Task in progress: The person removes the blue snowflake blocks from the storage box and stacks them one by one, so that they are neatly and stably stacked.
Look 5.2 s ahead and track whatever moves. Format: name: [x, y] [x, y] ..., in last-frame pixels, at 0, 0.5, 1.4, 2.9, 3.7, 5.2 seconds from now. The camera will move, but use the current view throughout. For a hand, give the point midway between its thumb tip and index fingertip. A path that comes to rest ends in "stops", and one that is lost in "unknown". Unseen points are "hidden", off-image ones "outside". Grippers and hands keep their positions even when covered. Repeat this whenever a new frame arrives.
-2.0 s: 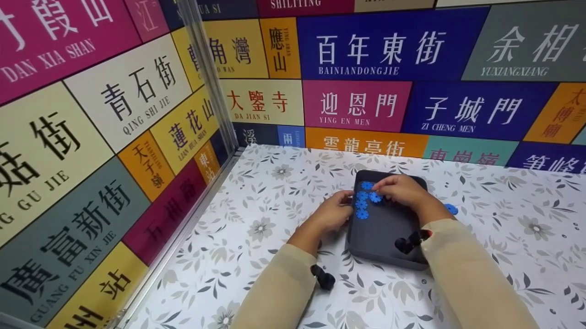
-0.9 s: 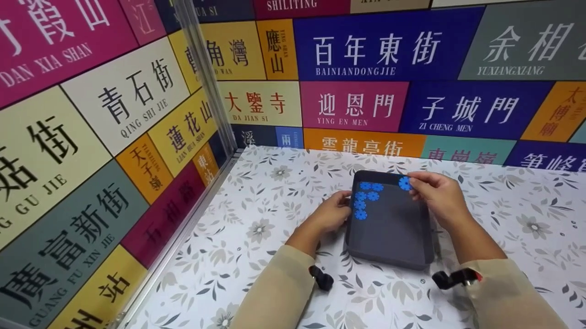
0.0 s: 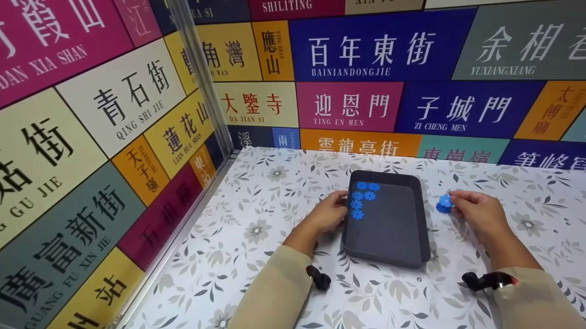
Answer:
right hand: [452, 190] [453, 195] [456, 193] [429, 183] [399, 167] [378, 189]

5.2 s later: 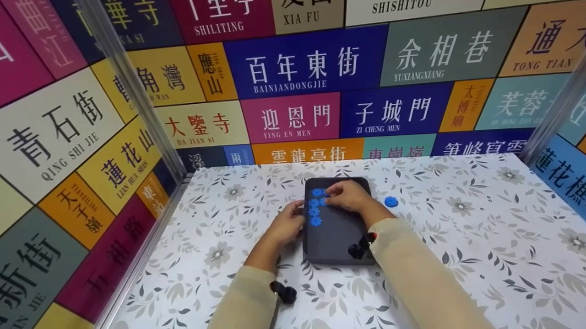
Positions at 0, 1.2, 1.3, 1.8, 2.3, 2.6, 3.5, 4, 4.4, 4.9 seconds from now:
blue snowflake block: [324, 201] [323, 192] [323, 186] [335, 170] [382, 177] [391, 181] [391, 200] stops
right hand: [332, 194] [331, 184] [331, 179] [344, 163] [390, 170] [401, 175] [400, 190] [401, 192] [401, 189] [390, 180]

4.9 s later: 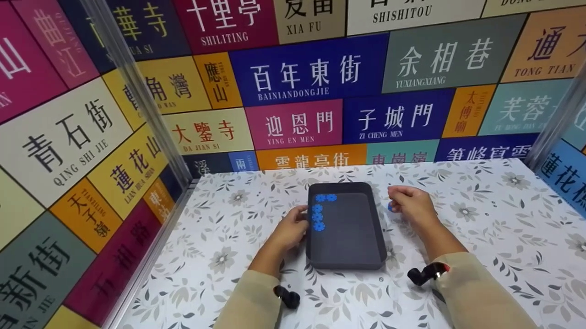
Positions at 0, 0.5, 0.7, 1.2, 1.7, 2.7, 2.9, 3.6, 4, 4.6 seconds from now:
right hand: [393, 186] [368, 180] [360, 178] [337, 173] [341, 175] [338, 191] [337, 192] [338, 194] [340, 191] [338, 180]

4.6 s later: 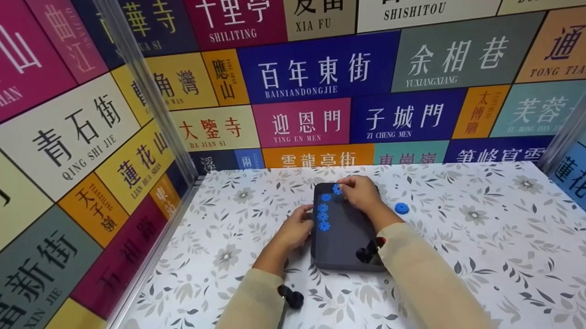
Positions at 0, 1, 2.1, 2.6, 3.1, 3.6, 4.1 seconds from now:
blue snowflake block: [338, 189] [382, 186] [402, 206] stops
right hand: [345, 180] [391, 176] [412, 197] [412, 198] [401, 188] [375, 191] [352, 196]

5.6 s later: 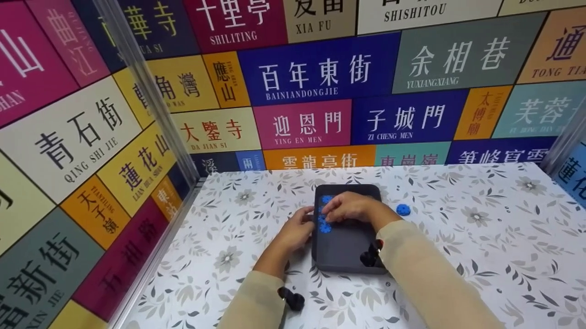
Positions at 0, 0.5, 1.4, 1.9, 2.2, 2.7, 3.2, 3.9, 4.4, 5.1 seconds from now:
blue snowflake block: [325, 228] [325, 228] [325, 226] [326, 219] [331, 200] [362, 198] [397, 203] [403, 207] stops
right hand: [331, 213] [332, 222] [332, 218] [332, 209] [338, 192] [370, 190] [405, 193] [414, 199] [414, 200] [400, 192]

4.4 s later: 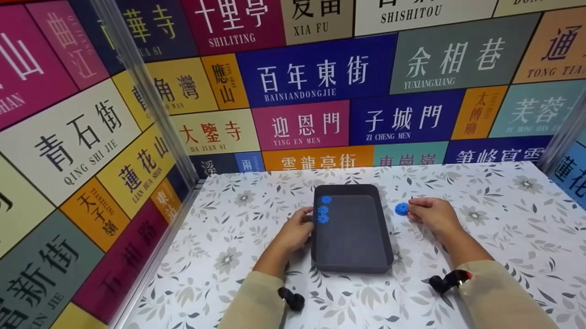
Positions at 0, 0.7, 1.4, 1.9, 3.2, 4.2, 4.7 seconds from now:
blue snowflake block: [323, 218] [323, 218] [323, 218] [323, 218] [323, 219] [325, 213] [338, 186]
right hand: [413, 200] [399, 191] [349, 181] [335, 179] [329, 214] [330, 203] [344, 177]

